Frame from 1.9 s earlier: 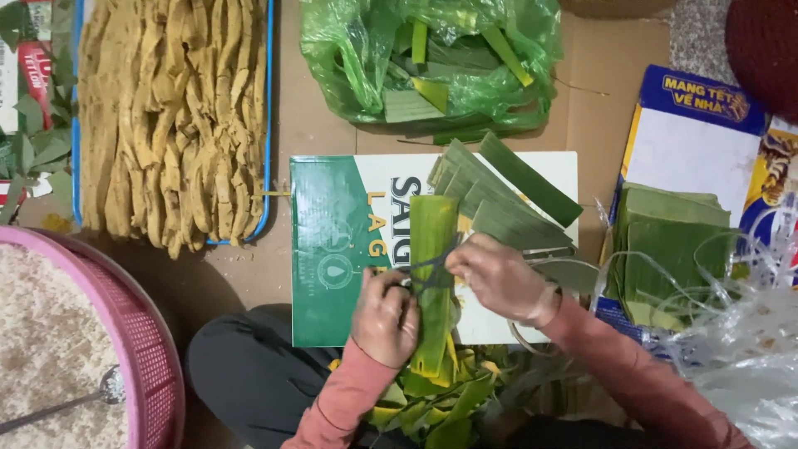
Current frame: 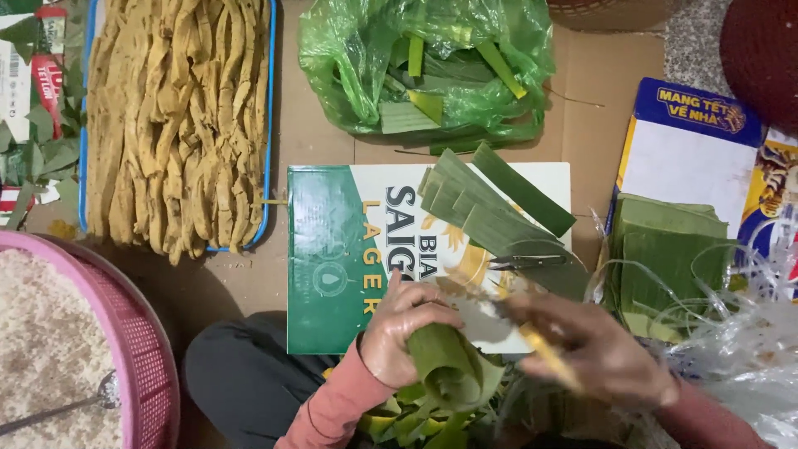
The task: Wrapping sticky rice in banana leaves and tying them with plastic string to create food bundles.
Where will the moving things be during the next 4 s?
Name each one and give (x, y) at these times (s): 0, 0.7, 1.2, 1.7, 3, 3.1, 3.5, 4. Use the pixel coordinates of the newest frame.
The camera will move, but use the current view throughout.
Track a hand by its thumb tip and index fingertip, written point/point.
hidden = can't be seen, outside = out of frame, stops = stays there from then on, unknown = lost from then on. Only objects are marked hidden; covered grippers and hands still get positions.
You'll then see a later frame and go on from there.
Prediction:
banana leaf rice bundle: (444, 362) (435, 311) (439, 318) (436, 333) (450, 346) (457, 358) (455, 342) (450, 337)
gold-handled scissors: (514, 322) (514, 322) (518, 329) (520, 343) (484, 301) (473, 295) (483, 284) (483, 284)
small yellow-green leaf piece: hidden hidden hidden (458, 331) (469, 253) stops
left hand: (451, 349)/(455, 331) (453, 328)/(451, 303) (451, 340)/(458, 309) (464, 354)/(462, 325) (478, 343)/(455, 301) (486, 344)/(466, 319) (486, 346)/(456, 308) (475, 328)/(462, 304)
right hand: (526, 378)/(508, 314) (506, 384)/(516, 278) (513, 375)/(521, 280) (511, 377)/(530, 306) (496, 305)/(495, 305) (488, 330)/(483, 291) (458, 351)/(459, 322) (479, 347)/(462, 318)

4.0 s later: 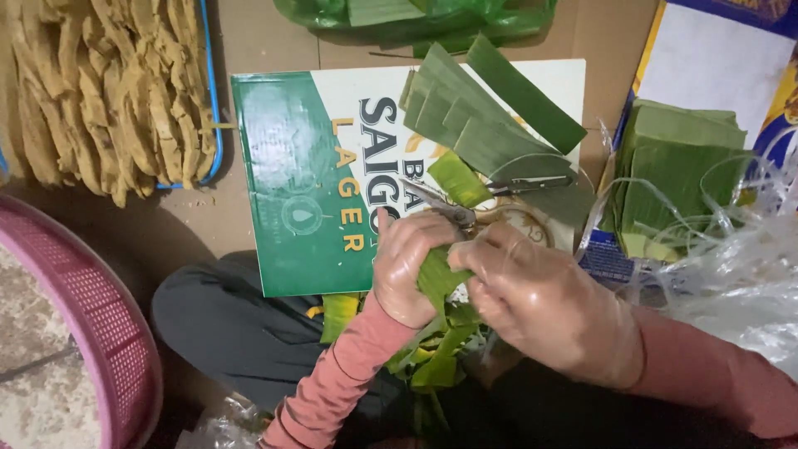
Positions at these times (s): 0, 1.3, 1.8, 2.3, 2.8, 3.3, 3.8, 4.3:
banana leaf rice bundle: (444, 279) (431, 272) (439, 262) (439, 274) (437, 266) (440, 268) (442, 258) (438, 257)
dark green banana leaf strip: (526, 95) (526, 95) (526, 95) (526, 95) (526, 95) (541, 95) (566, 79) (506, 232)
left hand: (472, 267)/(457, 242) (455, 281)/(442, 232) (448, 276)/(442, 231) (440, 284)/(454, 247) (429, 284)/(443, 247) (441, 275)/(440, 246) (442, 274)/(435, 241) (438, 271)/(427, 243)
right hand: (476, 290)/(458, 259) (451, 280)/(443, 242) (451, 266)/(443, 225) (466, 281)/(432, 263) (440, 286)/(424, 261) (546, 107)/(568, 73) (566, 98)/(585, 76) (499, 241)/(491, 213)

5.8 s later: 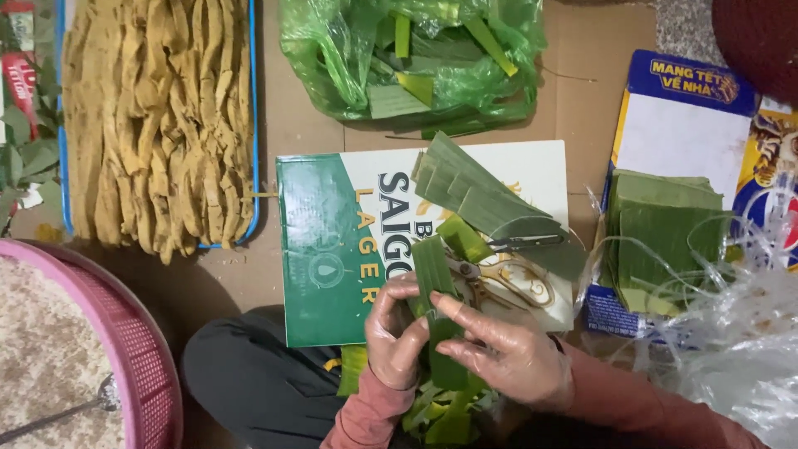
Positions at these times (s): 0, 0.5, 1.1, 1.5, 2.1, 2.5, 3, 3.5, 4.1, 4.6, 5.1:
banana leaf rice bundle: (433, 319) (437, 320) (441, 321) (446, 317) (443, 310) (434, 314) (440, 320) (444, 320) (445, 311) (449, 322) (445, 319)
dark green banana leaf strip: (441, 312) (442, 304) (446, 310) (458, 305) (452, 301) hidden hidden hidden hidden hidden hidden
green banana leaf strip: (521, 232) (521, 232) (521, 232) (521, 226) (512, 234) (465, 271) (453, 306) (450, 301) (442, 299) (449, 320) (445, 317)
left hand: (427, 327)/(422, 295) (433, 331)/(428, 300) (448, 337)/(451, 294) (459, 332)/(459, 302) (454, 330)/(455, 298) (437, 342)/(461, 293) (416, 342)/(455, 295) (422, 330)/(455, 288) (429, 330)/(452, 283) (476, 342)/(466, 294) (483, 322)/(462, 299)
right hand: (453, 357)/(441, 303) (448, 352)/(440, 305) (453, 328)/(436, 289) (506, 223)/(519, 212) (543, 303)/(540, 298) (486, 317)/(474, 291) (466, 357)/(444, 317) (460, 356)/(438, 308) (462, 343)/(429, 288) (444, 318)/(433, 286) (483, 330)/(480, 317)

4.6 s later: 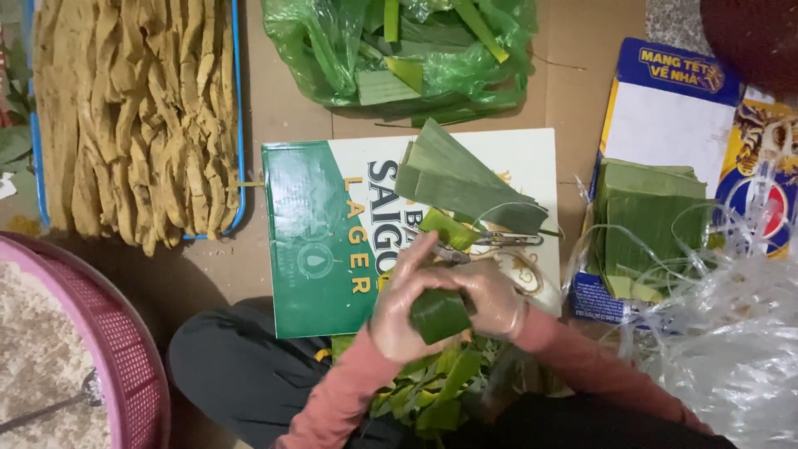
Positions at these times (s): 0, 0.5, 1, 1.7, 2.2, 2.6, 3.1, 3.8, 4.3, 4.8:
green banana leaf strip: (439, 314) (436, 312) (438, 312) (445, 315) (444, 315) (449, 314) (457, 315) (451, 312) stops
clear plastic string: hidden hidden hidden hidden hidden hidden (532, 349) (631, 325) (574, 264) (512, 269)
left hand: (467, 336)/(456, 287) (473, 315)/(452, 292) (472, 315)/(452, 290) (473, 321)/(453, 287) (471, 323)/(453, 292) (472, 320)/(456, 296) (479, 325)/(458, 294) (467, 311)/(456, 296) stops
right hand: (433, 310)/(422, 278) (473, 323)/(471, 311) (472, 311)/(472, 308) (519, 365)/(501, 351) (532, 289)/(519, 289) (520, 381)/(522, 387) (544, 312)/(540, 321) (616, 293)/(598, 266) (579, 207)/(579, 217) (517, 277)/(509, 273)

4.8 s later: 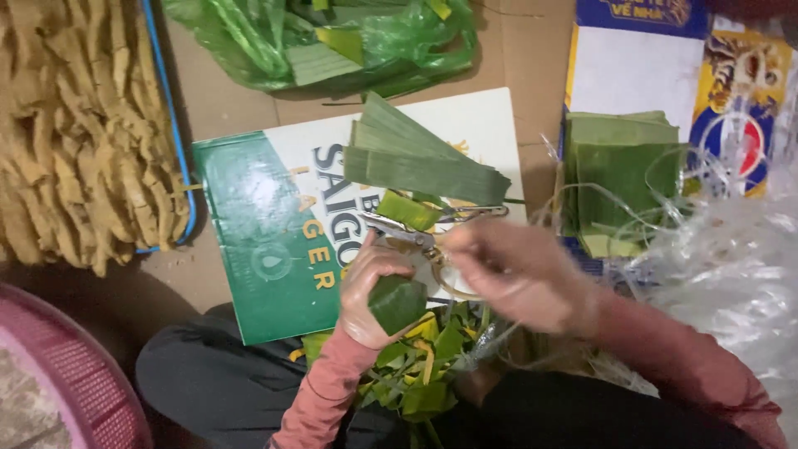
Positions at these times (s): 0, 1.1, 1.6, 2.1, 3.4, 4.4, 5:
banana leaf rice bundle: (397, 303) (354, 291) (402, 268) (408, 268) (393, 264) (405, 335) (421, 342)
green banana leaf strip: (397, 303) hidden (402, 268) (408, 268) (393, 264) hidden hidden
clear plastic string: (455, 249) (390, 309) (387, 300) (387, 294) (375, 289) (398, 299) (412, 302)
left hand: (428, 294)/(409, 275) (446, 275)/(432, 246) (426, 266)/(400, 242) (424, 303)/(398, 248) (373, 299)/(386, 240) (394, 289)/(384, 276) (412, 313)/(405, 300)
right hand: (462, 257)/(452, 254) (416, 299)/(439, 308) (432, 270)/(443, 280) (399, 323)/(378, 313) (381, 295)/(375, 300) (402, 306)/(402, 312) (420, 306)/(418, 297)

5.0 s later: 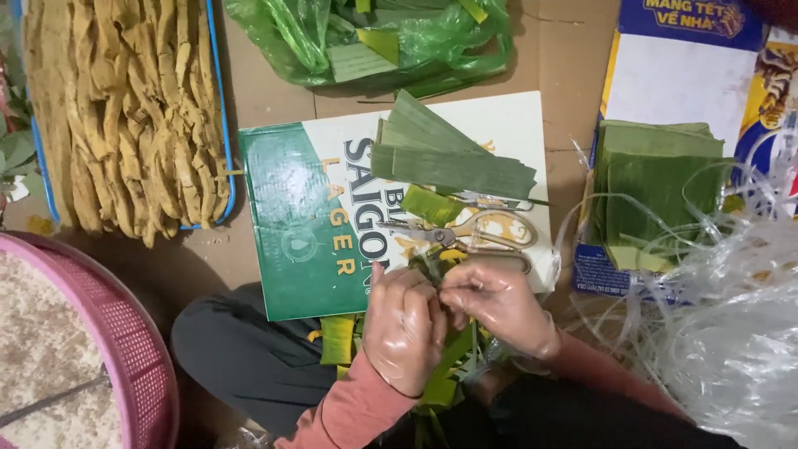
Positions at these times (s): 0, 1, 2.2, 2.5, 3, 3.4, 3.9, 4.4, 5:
banana leaf rice bundle: (446, 331) (448, 311) (447, 335) (452, 328) (454, 333) (454, 335) stops
clear plastic string: (441, 294) (465, 325) (451, 299) (452, 283) (437, 298) (443, 292) (443, 285) (449, 291) (437, 287)
right hand: (448, 302)/(447, 292) (486, 341)/(485, 345) (468, 306)/(462, 301) (494, 309)/(497, 291) (447, 309)/(447, 297) (452, 302)/(456, 299) (451, 304)/(448, 301) (455, 307)/(458, 303) (447, 301)/(450, 293)

